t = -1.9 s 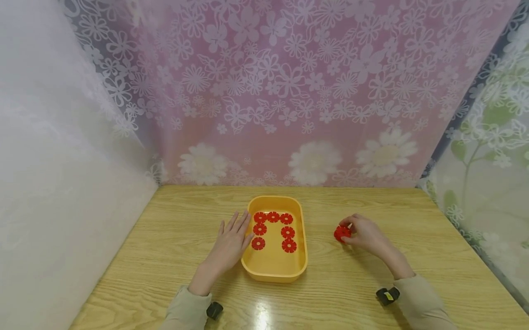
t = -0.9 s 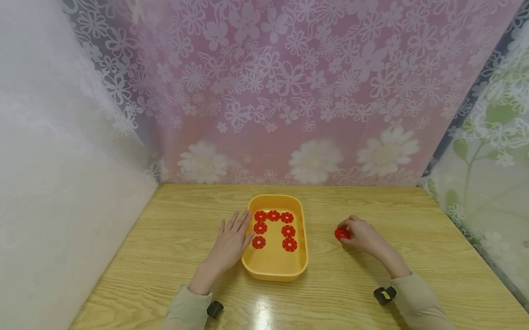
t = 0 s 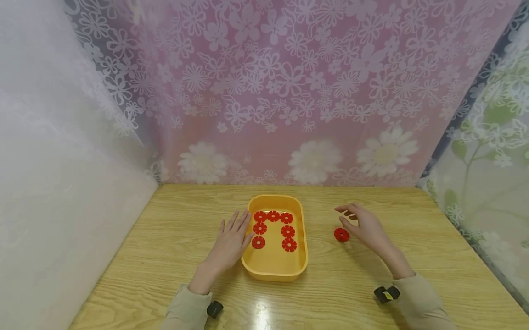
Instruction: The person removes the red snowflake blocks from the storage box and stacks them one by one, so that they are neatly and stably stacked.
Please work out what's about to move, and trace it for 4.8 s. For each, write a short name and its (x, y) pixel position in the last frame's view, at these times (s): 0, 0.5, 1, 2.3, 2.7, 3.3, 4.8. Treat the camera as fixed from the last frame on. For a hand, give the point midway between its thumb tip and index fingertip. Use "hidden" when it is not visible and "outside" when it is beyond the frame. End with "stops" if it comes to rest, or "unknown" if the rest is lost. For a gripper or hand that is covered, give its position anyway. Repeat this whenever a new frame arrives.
red snowflake block: (288, 245) (288, 245) (288, 245) (287, 244) (285, 237) (284, 224) (335, 214)
right hand: (345, 214) (324, 203) (294, 219) (296, 246) (291, 240) (289, 227) (339, 216)

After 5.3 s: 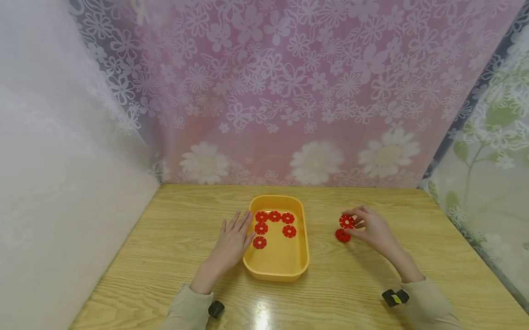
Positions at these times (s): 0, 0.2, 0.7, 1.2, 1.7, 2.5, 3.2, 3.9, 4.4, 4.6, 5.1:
red snowflake block: (347, 221) (348, 225) (346, 232) (343, 234) stops
right hand: (351, 222) (353, 226) (352, 234) (348, 236) (348, 235) (337, 212) (297, 210) (271, 233) (267, 242) stops

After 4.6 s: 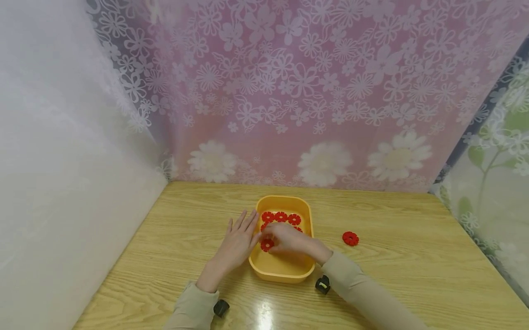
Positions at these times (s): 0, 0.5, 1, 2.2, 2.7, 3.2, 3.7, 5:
red snowflake block: (267, 244) (271, 243) (278, 232) (324, 216) (345, 221) (351, 231) (351, 236) (351, 235)
right hand: (273, 244) (276, 245) (283, 235) (329, 218) (350, 224) (356, 232) (356, 238) (354, 222)

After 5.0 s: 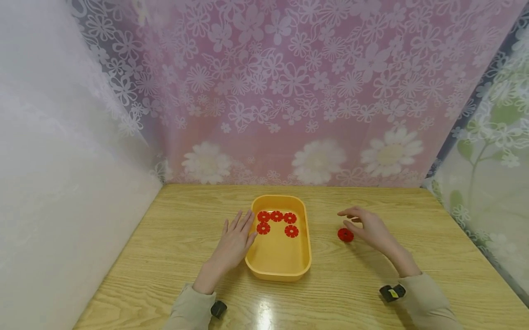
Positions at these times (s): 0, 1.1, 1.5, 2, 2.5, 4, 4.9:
red snowflake block: (291, 231) (291, 231) (291, 231) (290, 230) (290, 231) (290, 218) (329, 214)
right hand: (348, 218) (298, 209) (291, 218) (295, 230) (297, 232) (296, 219) (334, 216)

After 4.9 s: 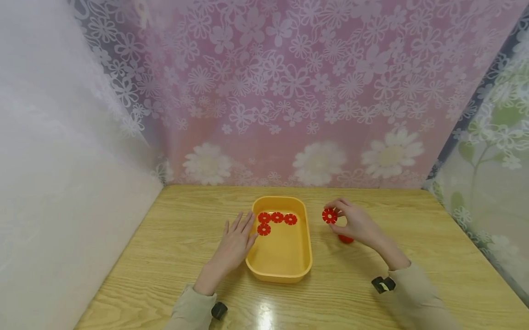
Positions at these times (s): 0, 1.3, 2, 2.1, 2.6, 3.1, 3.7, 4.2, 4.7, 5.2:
red snowflake block: (330, 215) (349, 231) (347, 234) stops
right hand: (335, 218) (354, 232) (352, 235) (352, 235) (351, 231) (348, 219) (312, 207) (294, 205) (292, 214) (295, 218)

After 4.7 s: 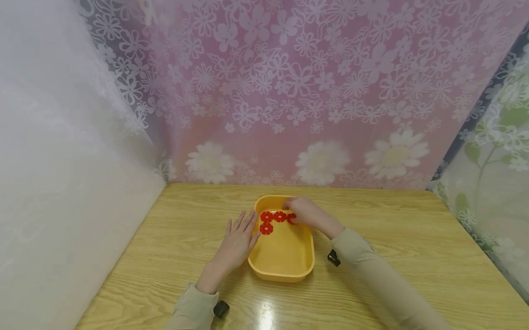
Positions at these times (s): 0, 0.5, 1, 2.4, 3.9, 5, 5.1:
red snowflake block: (292, 218) (291, 219) (291, 217) (305, 212) (353, 226) (350, 235) (350, 235)
right hand: (294, 214) (297, 218) (298, 219) (309, 212) (357, 227) (355, 235) (355, 235)

